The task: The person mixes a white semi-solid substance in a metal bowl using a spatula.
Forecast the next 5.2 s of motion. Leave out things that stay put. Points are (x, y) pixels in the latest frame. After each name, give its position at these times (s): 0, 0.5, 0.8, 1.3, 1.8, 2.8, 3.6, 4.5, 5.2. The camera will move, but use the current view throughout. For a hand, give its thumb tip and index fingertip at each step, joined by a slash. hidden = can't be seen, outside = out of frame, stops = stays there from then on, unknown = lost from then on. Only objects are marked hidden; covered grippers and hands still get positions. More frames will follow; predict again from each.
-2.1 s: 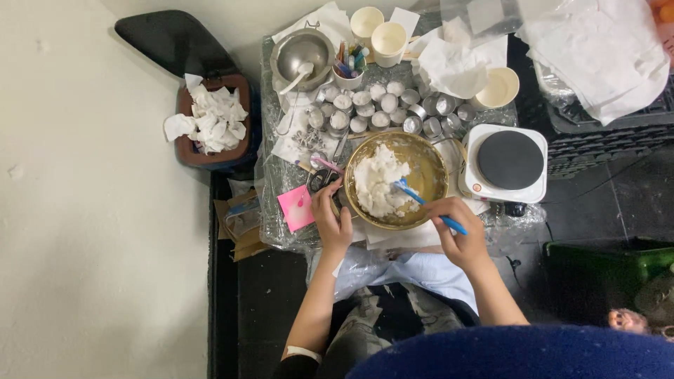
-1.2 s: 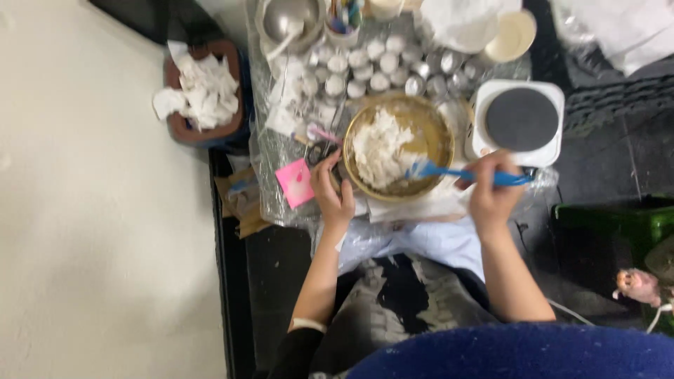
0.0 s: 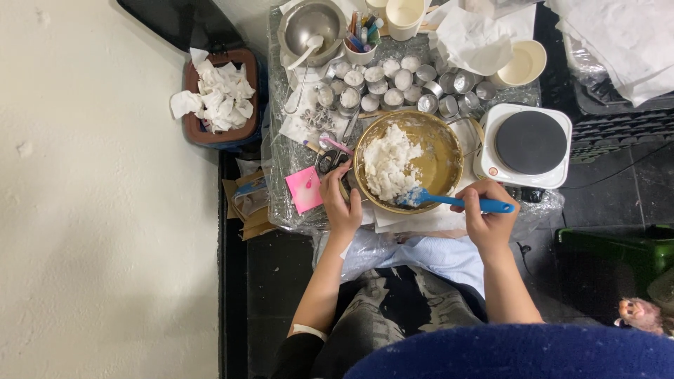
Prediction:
blue spatula: (455, 201) (461, 184) (432, 203) (452, 187) (442, 191) (476, 182) (472, 172) (456, 184) (440, 197)
gold metal mixing bowl: (409, 161) (406, 141) (406, 155) stops
left hand: (355, 189)/(345, 167) (353, 173)/(340, 152) (353, 183)/(342, 163) stops
right hand: (469, 187)/(464, 196) (482, 167)/(475, 180) (428, 195)/(434, 201) (466, 175)/(459, 189) (453, 181)/(445, 192) (502, 171)/(484, 186) (485, 170)/(487, 154) (464, 185)/(465, 159) (442, 204)/(447, 183)

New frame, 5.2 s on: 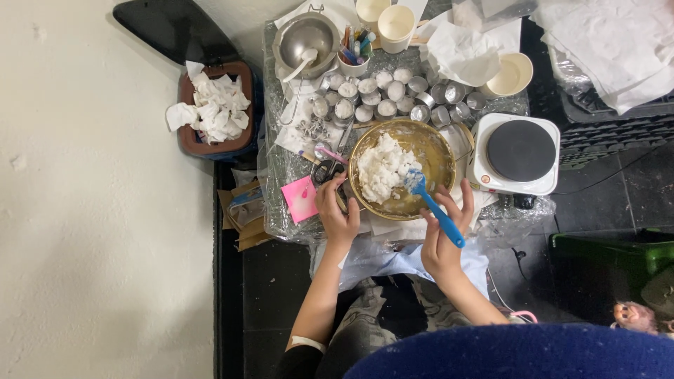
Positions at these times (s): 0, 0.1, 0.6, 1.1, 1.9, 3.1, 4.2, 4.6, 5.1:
blue spatula: (434, 207) (432, 206) (460, 187) (459, 181) (444, 185) (420, 223) (455, 218) (394, 216) (432, 202)
left hand: (353, 197)/(341, 179) (354, 197)/(341, 180) (355, 197)/(342, 180) (354, 198)/(341, 180) (352, 204)/(342, 181) (368, 208)/(348, 198) (366, 207)/(349, 203) (371, 212)/(350, 209) (371, 214)/(350, 211)
right hand: (435, 214)/(440, 193) (431, 212)/(428, 193) (432, 193)/(459, 163) (426, 184)/(453, 158) (445, 184)/(445, 181) (422, 217)/(423, 219) (462, 217)/(459, 217) (385, 224)/(388, 219) (455, 201)/(445, 210)

